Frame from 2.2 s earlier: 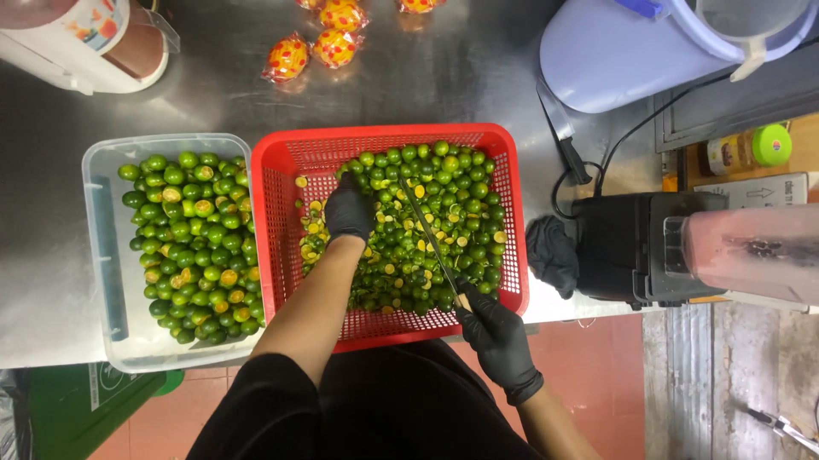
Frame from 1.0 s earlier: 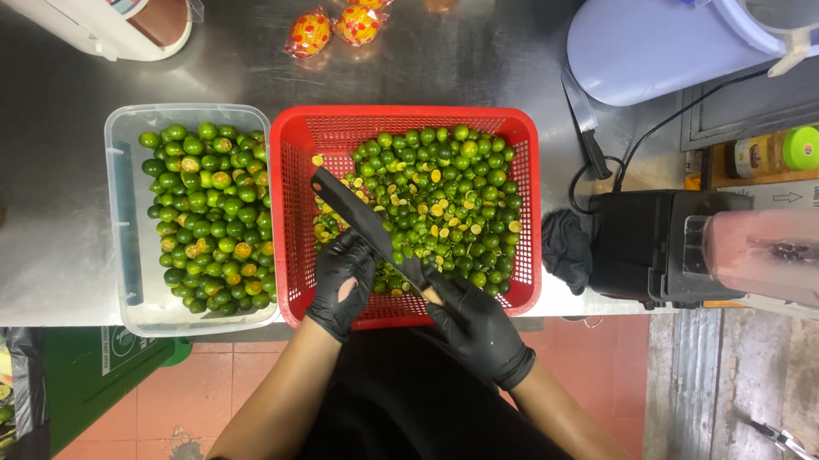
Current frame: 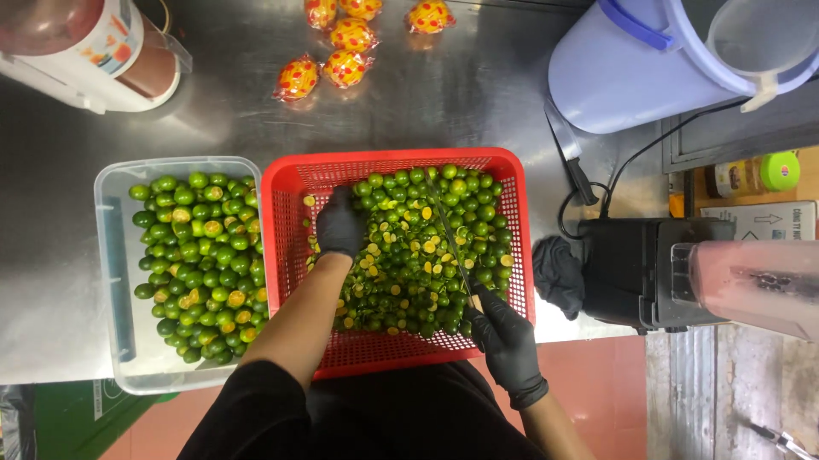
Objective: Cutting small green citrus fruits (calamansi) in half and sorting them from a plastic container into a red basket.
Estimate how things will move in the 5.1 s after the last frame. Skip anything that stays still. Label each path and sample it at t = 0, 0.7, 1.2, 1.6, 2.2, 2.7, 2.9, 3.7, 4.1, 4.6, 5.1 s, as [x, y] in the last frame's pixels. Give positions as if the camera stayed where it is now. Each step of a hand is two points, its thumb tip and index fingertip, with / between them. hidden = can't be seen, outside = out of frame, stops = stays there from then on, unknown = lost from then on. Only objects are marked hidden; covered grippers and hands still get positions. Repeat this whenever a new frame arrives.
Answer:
dark-bladed knife with wooden handle: [456, 253] [378, 281] [361, 291] [404, 272] [445, 279] [422, 276] [399, 285] [374, 276] [416, 255] [428, 250] [374, 284]
small green calamansi: hidden hidden hidden hidden hidden hidden [362, 259] [330, 284] hidden hidden hidden
left hand: [363, 206]/[349, 194] [342, 266]/[337, 246] [360, 289]/[361, 275] [262, 280]/[242, 257] [356, 226]/[363, 209] [358, 256]/[361, 236] [358, 273]/[354, 250] [331, 300]/[319, 279] [337, 223]/[330, 214] [342, 216]/[346, 202] [338, 256]/[339, 242]
right hand: [474, 316]/[476, 288] [425, 341]/[421, 305] [412, 352]/[408, 316] [441, 342]/[442, 309] [469, 348]/[471, 319] [453, 339]/[452, 310] [443, 349]/[440, 315] [419, 338]/[415, 302] [449, 320]/[451, 291] [457, 319]/[461, 292] [425, 349]/[420, 316]

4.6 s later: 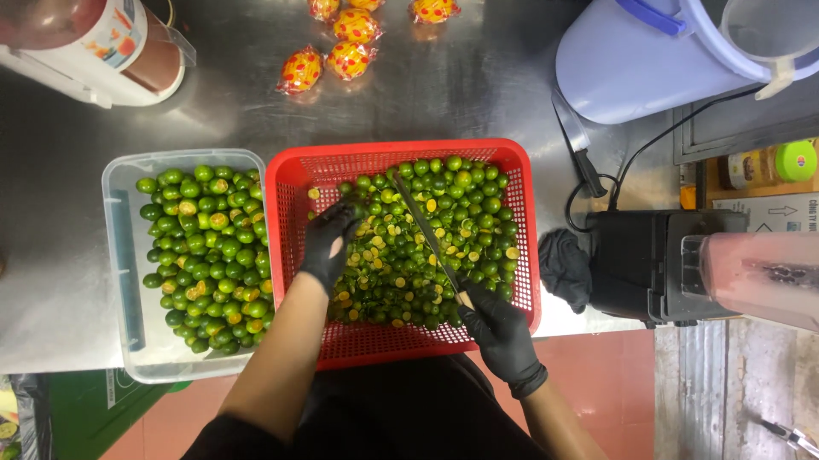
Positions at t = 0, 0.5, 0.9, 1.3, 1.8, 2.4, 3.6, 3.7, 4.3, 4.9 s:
dark-bladed knife with wooden handle: [434, 245] [380, 279] [382, 265] [436, 254] [454, 260] [401, 264] [441, 246] [446, 244] [396, 259] [386, 266]
left hand: [348, 212]/[352, 198] [344, 252]/[345, 238] [368, 282]/[367, 265] [284, 252]/[271, 226] [370, 221]/[363, 207] [368, 247]/[367, 230] [363, 202]/[360, 200] [370, 197]/[364, 194] [360, 249]/[353, 228] [366, 260]/[364, 248]
right hand: [464, 313]/[467, 286] [431, 343]/[426, 310] [430, 334]/[426, 294] [463, 320]/[466, 292] [478, 331]/[482, 301] [446, 330]/[445, 292] [471, 314]/[474, 281] [474, 312]/[477, 279] [439, 322]/[438, 287] [438, 329]/[434, 294]

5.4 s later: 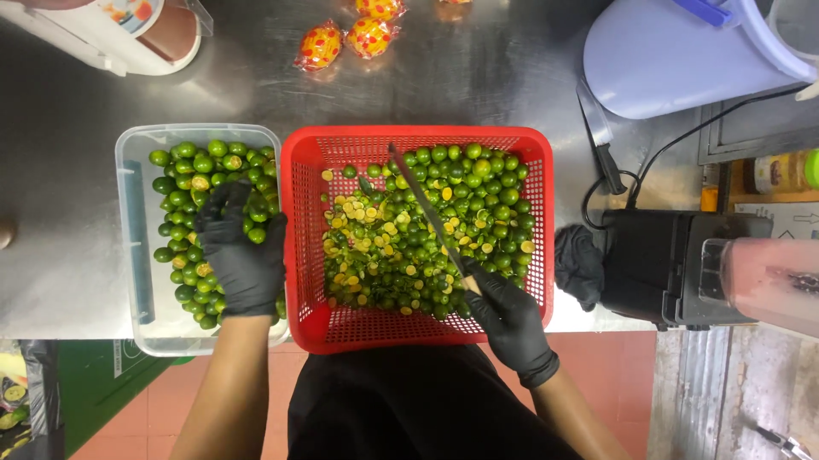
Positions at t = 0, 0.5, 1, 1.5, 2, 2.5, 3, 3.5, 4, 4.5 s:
dark-bladed knife with wooden handle: [440, 229] [465, 228] [427, 231] [391, 255] [426, 223] [448, 231] [433, 236] [403, 243] [395, 240] [445, 212]
small green calamansi: hidden hidden [366, 214] [321, 219] [265, 226] hidden hidden hidden hidden hidden
left hand: [278, 215]/[249, 187] [374, 198]/[389, 183] [359, 227]/[361, 205] [350, 225]/[350, 212] [278, 233]/[254, 218] [357, 183]/[352, 181] [361, 201]/[363, 185] [357, 213]/[362, 198] [360, 219]/[360, 201] [253, 212]/[227, 189]
right hand: [468, 297]/[471, 266] [489, 301]/[494, 268] [462, 303]/[463, 270] [438, 320]/[437, 285] [458, 293]/[460, 261] [476, 303]/[480, 271] [461, 304]/[462, 270] [445, 313]/[447, 272] [439, 311]/[441, 269] [471, 280]/[472, 246]

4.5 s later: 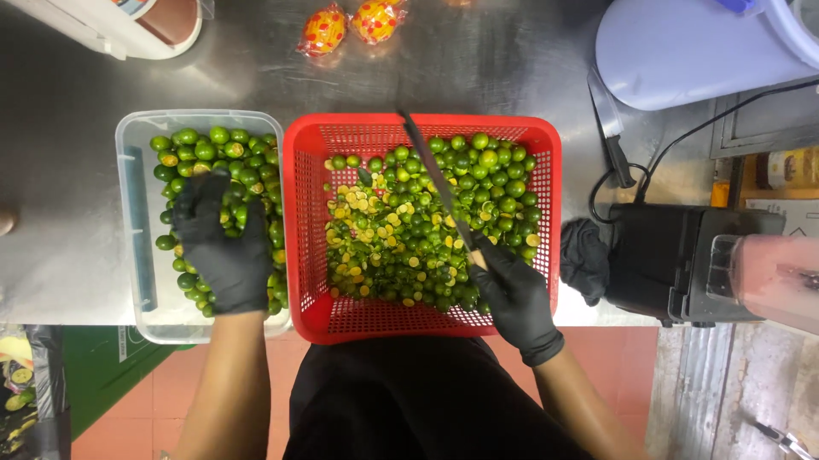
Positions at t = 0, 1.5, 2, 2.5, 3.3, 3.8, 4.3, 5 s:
dark-bladed knife with wooden handle: [449, 202] [401, 246] [391, 235] [440, 217] [442, 219] [413, 234] [411, 215] [462, 216]
left hand: [255, 198]/[229, 175] [360, 219]/[361, 205] [368, 225]/[372, 212] [277, 204]/[264, 166] [354, 156]/[355, 155] [372, 206]/[372, 187] [395, 234]/[399, 215] [387, 166]/[383, 150]
right hand: [474, 271]/[477, 238] [446, 311]/[445, 271] [442, 304]/[438, 263] [471, 289]/[474, 252] [477, 294]/[477, 258] [459, 310]/[462, 268] [458, 293]/[461, 253] [490, 294]/[494, 257]

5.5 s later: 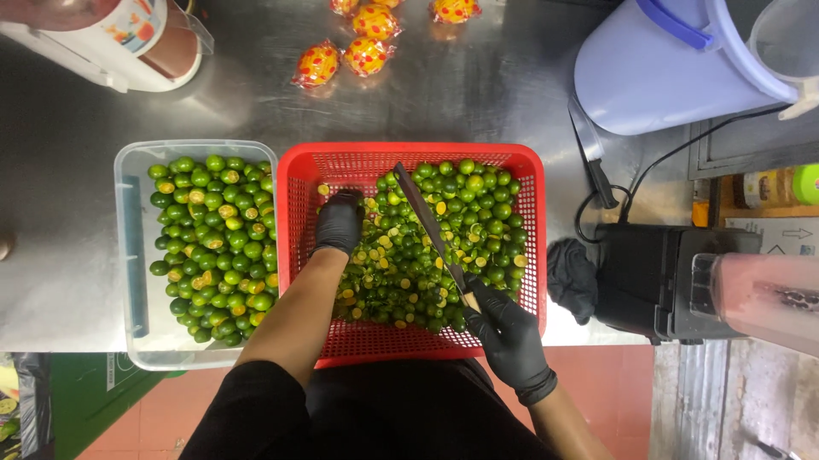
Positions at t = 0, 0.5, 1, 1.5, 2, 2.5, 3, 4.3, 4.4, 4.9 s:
dark-bladed knife with wooden handle: [439, 243] [405, 259] [387, 261] [447, 234] [465, 242] [418, 248] [396, 269] [434, 243] [438, 245] [448, 253]
left hand: [362, 209]/[360, 194] [366, 235]/[364, 213] [370, 252]/[367, 233] [291, 223]/[281, 204] [384, 207]/[383, 188] [358, 249]/[350, 207] [356, 240]/[355, 221] [344, 226]/[344, 209] [369, 216]/[375, 191] [370, 227]/[364, 200]
right hand: [470, 318]/[473, 282] [449, 332]/[451, 292] [437, 334]/[439, 296] [473, 308]/[476, 276] [485, 317]/[489, 285] [455, 326]/[457, 288] [443, 342]/[444, 305] [467, 318]/[468, 284] [470, 319]/[473, 285] [475, 323]/[478, 290]

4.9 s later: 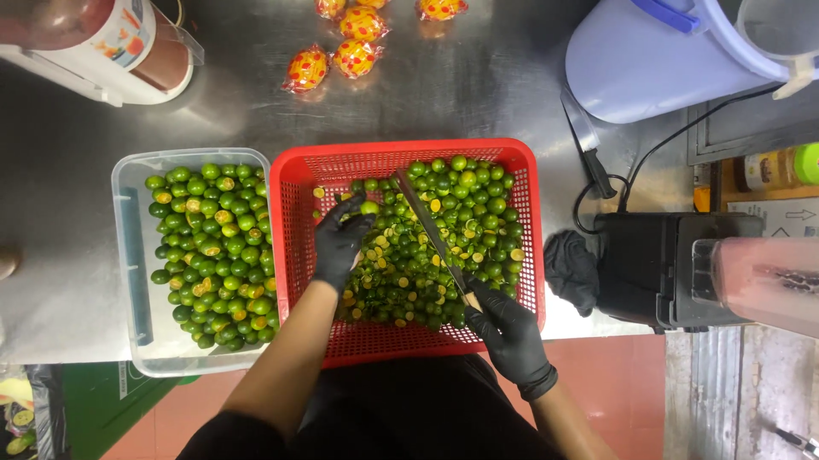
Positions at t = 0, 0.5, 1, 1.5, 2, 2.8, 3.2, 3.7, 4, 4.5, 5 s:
dark-bladed knife with wooden handle: [442, 248] [406, 252] [388, 269] [424, 238] [447, 244] [387, 270] [378, 275] [352, 267] [353, 274] [358, 271] [347, 271]
small green calamansi: [369, 208] [355, 227] [307, 230] [247, 234] hidden hidden hidden hidden hidden hidden hidden
small green calamansi: [357, 187] [357, 187] [357, 187] [357, 187] hidden hidden hidden [347, 234] [336, 229] stops
left hand: [366, 226]/[359, 200] [349, 241]/[343, 214] [346, 240]/[348, 225] [261, 243]/[229, 224] [348, 196]/[342, 192] [349, 248]/[348, 230] [350, 251]/[350, 239] [337, 256]/[334, 240] [330, 247]/[328, 239] [331, 246]/[327, 235] [329, 251]/[329, 242]
right hand: [471, 316]/[473, 283] [451, 326]/[451, 287] [444, 340]/[442, 299] [465, 315]/[465, 278] [482, 322]/[483, 284] [445, 340]/[442, 300] [435, 342]/[431, 300] [411, 333]/[406, 294] [418, 341]/[410, 298] stops

